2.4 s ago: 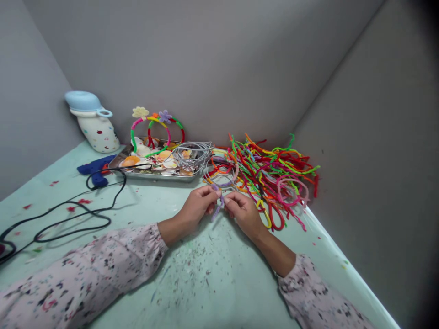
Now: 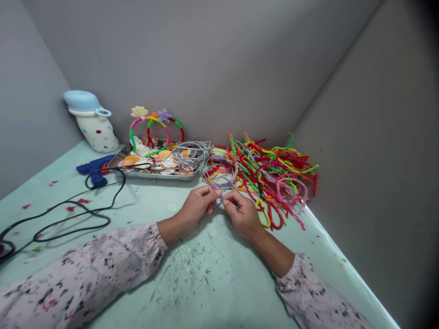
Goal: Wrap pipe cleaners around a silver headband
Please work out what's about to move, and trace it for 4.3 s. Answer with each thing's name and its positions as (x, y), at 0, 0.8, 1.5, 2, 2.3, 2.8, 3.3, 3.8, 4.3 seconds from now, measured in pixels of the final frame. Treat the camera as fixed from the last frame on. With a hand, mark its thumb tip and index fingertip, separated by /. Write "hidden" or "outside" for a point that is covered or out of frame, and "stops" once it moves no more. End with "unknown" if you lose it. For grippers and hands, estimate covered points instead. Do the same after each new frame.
purple pipe cleaner: (218, 195) (218, 195) (219, 193) (218, 191) (215, 187) (216, 184) stops
left hand: (221, 191)/(214, 202) (222, 191)/(214, 202) (221, 190)/(214, 201) (220, 190)/(213, 201) (215, 185)/(214, 193) (222, 192)/(219, 198) (222, 192)/(220, 196) (222, 191)/(220, 194) (218, 187)/(215, 198)
right hand: (225, 201)/(224, 205) (225, 202)/(224, 205) (225, 202)/(224, 205) (225, 201)/(224, 205) (228, 198)/(224, 198) (229, 196)/(227, 192) (228, 197)/(225, 196) (227, 197)/(224, 198) (230, 197)/(228, 196)

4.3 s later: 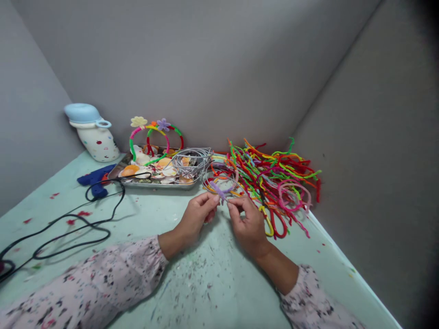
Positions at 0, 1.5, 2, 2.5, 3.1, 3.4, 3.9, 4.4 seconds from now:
right hand: (231, 206)/(229, 205) (226, 209)/(223, 209) (226, 209)/(222, 209) (226, 209)/(222, 209) (225, 209)/(221, 207) stops

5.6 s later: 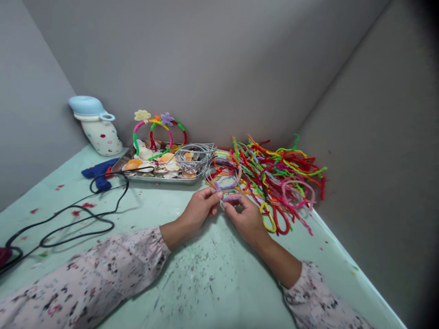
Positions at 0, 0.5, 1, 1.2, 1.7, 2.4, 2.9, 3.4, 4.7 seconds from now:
right hand: (226, 204)/(225, 201) (227, 203)/(225, 200) (225, 202)/(224, 201) (226, 202)/(224, 199) (228, 203)/(225, 202) (228, 204)/(222, 204) (229, 200)/(225, 202) (228, 203)/(226, 210) (228, 203)/(228, 210)

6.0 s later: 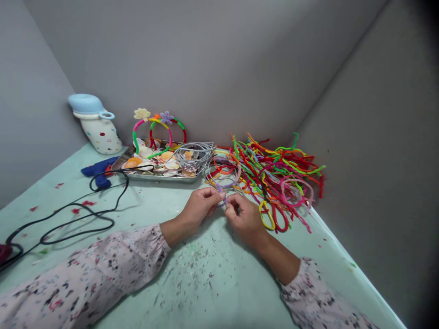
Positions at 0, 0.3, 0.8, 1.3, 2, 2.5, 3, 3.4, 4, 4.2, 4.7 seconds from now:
right hand: (230, 206)/(227, 208) (228, 206)/(228, 208) (228, 206)/(227, 208) (228, 204)/(226, 205) (231, 200)/(229, 203) (237, 198)/(234, 201) (228, 202)/(228, 203) (229, 203)/(228, 204) (228, 203)/(226, 199) stops

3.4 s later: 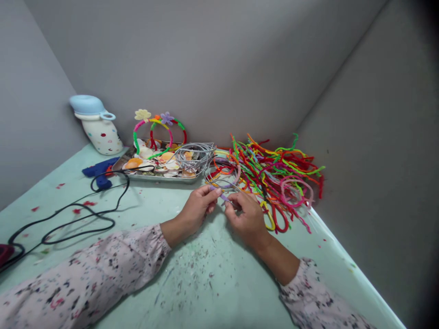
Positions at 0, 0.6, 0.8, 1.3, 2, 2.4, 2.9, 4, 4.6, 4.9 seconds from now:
purple pipe cleaner: (223, 196) (222, 195) (222, 194) (222, 194) (223, 195) (222, 193) (216, 188) stops

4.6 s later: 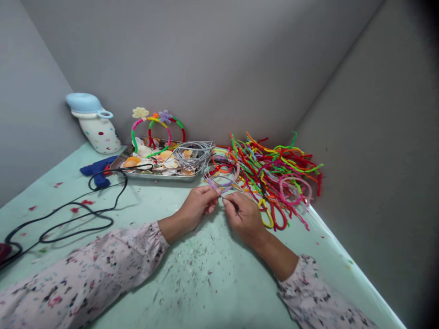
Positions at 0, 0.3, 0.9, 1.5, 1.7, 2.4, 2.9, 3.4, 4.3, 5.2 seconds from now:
purple pipe cleaner: (214, 186) (214, 186) (215, 185) (217, 188) (218, 188) (221, 190) stops
right hand: (227, 201)/(224, 205) (227, 200)/(225, 205) (227, 201)/(224, 206) (226, 199)/(223, 200) (226, 199)/(222, 198) (223, 201)/(221, 199) (224, 200)/(223, 199) (224, 199)/(222, 196) (227, 199)/(224, 198) (227, 200)/(225, 199)

